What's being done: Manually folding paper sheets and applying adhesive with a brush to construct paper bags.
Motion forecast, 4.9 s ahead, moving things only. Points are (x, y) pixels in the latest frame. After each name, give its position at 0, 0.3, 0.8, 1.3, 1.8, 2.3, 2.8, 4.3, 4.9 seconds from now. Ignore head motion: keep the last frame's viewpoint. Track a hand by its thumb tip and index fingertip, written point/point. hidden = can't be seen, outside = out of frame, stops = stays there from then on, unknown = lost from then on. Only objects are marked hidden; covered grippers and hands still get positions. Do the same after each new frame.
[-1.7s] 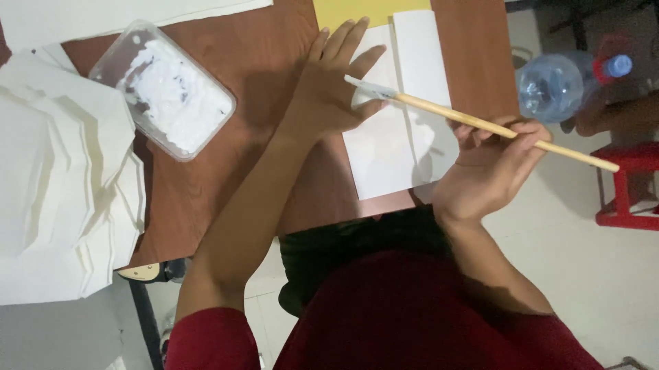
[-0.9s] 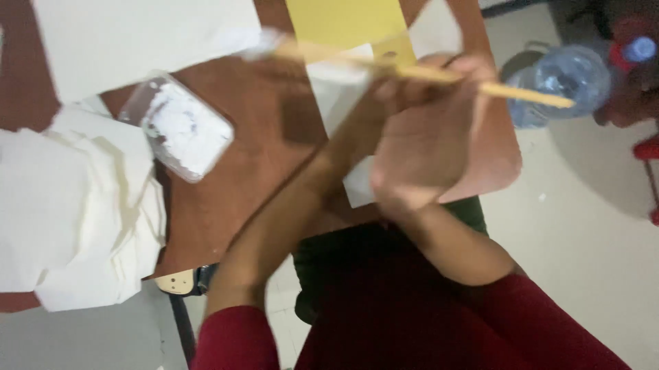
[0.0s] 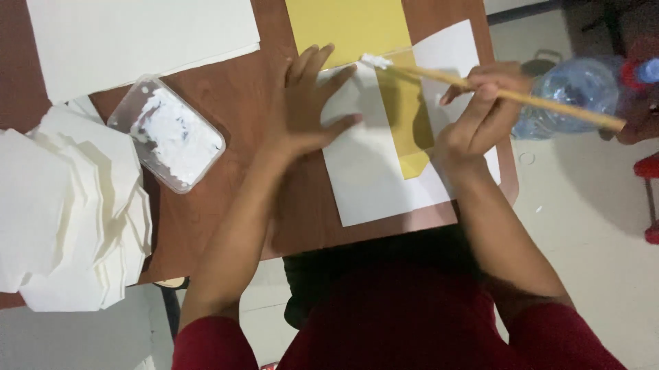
wooden glue brush: (492, 91) (469, 102) (475, 95) (467, 82) (425, 22) (422, 21) (452, 66) (446, 51) (498, 149)
left hand: (361, 113)/(351, 69) (367, 124)/(351, 67) (366, 123)/(355, 63) (368, 124)/(354, 62) (376, 150)/(353, 61) (378, 149)/(353, 62) (381, 149)/(353, 61) (378, 162)/(346, 67) (379, 164)/(348, 68)
right hand: (492, 86)/(476, 79) (458, 93)/(448, 89) (472, 86)/(461, 89) (446, 74)/(440, 79) outside/(454, 10) (412, 16)/(425, 29) (426, 66)/(429, 78) (425, 57)/(429, 65) (467, 143)/(469, 155)

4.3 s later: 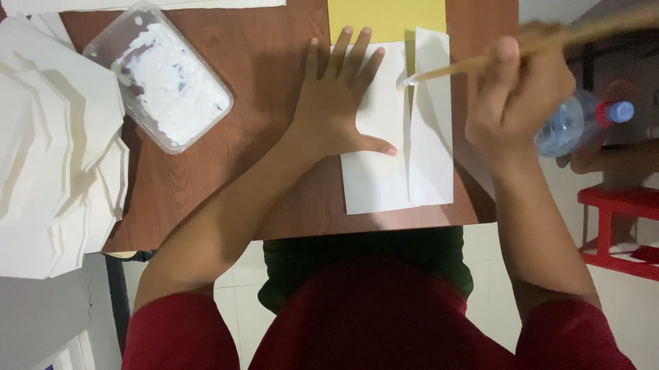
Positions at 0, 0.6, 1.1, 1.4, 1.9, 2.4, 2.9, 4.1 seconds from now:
wooden glue brush: (525, 49) (545, 160) (581, 188) (606, 214) (639, 225) (578, 124) (541, 160) (542, 158)
left hand: (394, 155)/(383, 48) (396, 158)/(384, 49) (407, 142)/(380, 93) (439, 198)/(411, 168) (490, 253)/(498, 205) (414, 229)/(415, 222) (403, 174)/(386, 122) (384, 155)/(383, 123)
right hand: (508, 50)/(494, 61) (518, 149)/(507, 162) outside/(646, 222) outside outside (613, 124)/(576, 121) (539, 156)/(515, 148) (550, 153)/(529, 151)

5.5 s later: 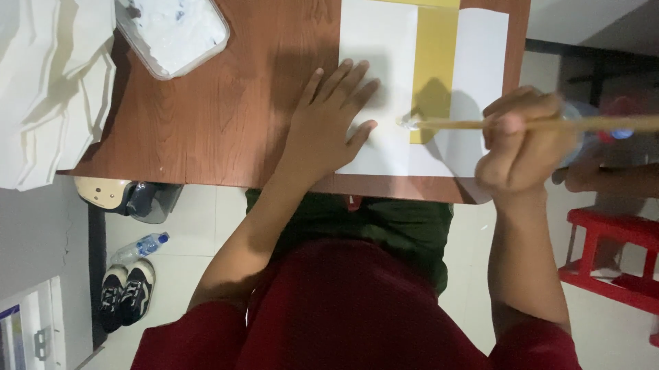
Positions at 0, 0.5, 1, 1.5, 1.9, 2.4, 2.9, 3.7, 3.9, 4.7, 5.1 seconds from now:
wooden glue brush: (530, 123) (543, 53) (445, 90) (238, 52) (239, 35) (241, 24) (255, 25) (523, 141) (506, 170) (532, 150) (535, 36)
left hand: (372, 121)/(375, 84) (369, 120)/(377, 84) (385, 128)/(377, 72) (415, 79)/(400, 38) (366, 62)/(340, 76) (384, 60)/(364, 90) (341, 59)/(324, 88) (382, 121)/(380, 54) (384, 124)/(387, 41) (383, 126)/(383, 35) (382, 128)/(377, 28)
right hand: (510, 110)/(491, 125) (527, 55)/(511, 56) (552, 99)/(538, 85) (222, 46)/(233, 44) (232, 26)/(256, 35) (239, 13)/(262, 24) (253, 13)/(275, 26) (561, 157)/(555, 151) (509, 169)/(484, 165) (527, 141)/(503, 138) (556, 26)/(541, 35)

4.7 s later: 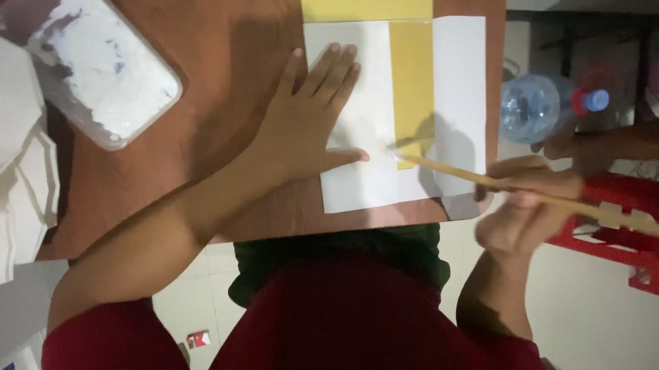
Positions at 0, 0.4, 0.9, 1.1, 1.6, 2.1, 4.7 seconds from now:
wooden glue brush: (530, 192) (527, 75) (518, 159) (522, 149) (522, 91) (530, 197) (535, 236)
left hand: (369, 159)/(357, 62) (368, 159)/(351, 56) (369, 157)/(352, 56) (368, 157)/(352, 56) (369, 161)/(351, 58) (375, 160)/(353, 57) (382, 178)/(369, 99)
right hand: (525, 186)/(497, 175) (551, 69)/(532, 70) (532, 160)/(520, 145) (566, 142)/(546, 137) (521, 90)/(504, 79) (541, 200)/(509, 186) (552, 244)/(530, 220)

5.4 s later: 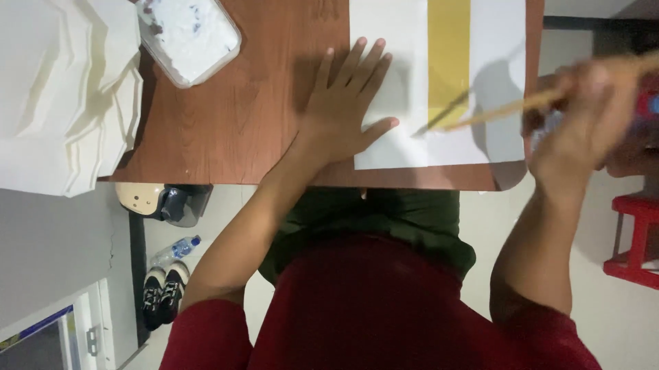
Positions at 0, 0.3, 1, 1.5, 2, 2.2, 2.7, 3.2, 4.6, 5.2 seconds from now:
wooden glue brush: (546, 97) (565, 78) (539, 181) (548, 182) (543, 208) (532, 202) (402, 78) hidden outside outside
left hand: (398, 119)/(388, 56) (398, 121)/(391, 58) (402, 121)/(391, 59) (398, 118)/(388, 55) (401, 119)/(393, 54) (397, 124)/(388, 55) (369, 148)/(355, 114) (368, 147)/(354, 119) (391, 76)/(385, 44) (408, 116)/(414, 28)
right hand: (597, 79)/(565, 89) (582, 74)/(553, 75) (525, 176)/(497, 172) (541, 179)/(520, 163) (529, 193)/(516, 206) (570, 208)/(534, 210) (504, 47)/(502, 43) unknown

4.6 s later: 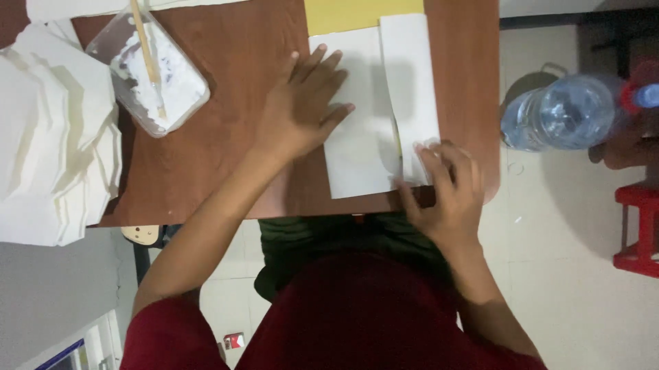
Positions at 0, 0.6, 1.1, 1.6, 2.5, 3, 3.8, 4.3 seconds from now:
left hand: (349, 109)/(341, 78) (371, 143)/(366, 62) (364, 107)/(364, 56) (370, 106)/(366, 44) (369, 109)/(363, 47) (370, 110)/(363, 47) (366, 110)/(364, 41) (394, 88)/(384, 34)
right hand: (395, 175)/(417, 149) (413, 163)/(420, 141) (437, 165)/(428, 137) (454, 147)/(441, 158) (404, 163)/(384, 146) (391, 170)/(378, 149) (381, 190)/(368, 167) (383, 189)/(379, 156)

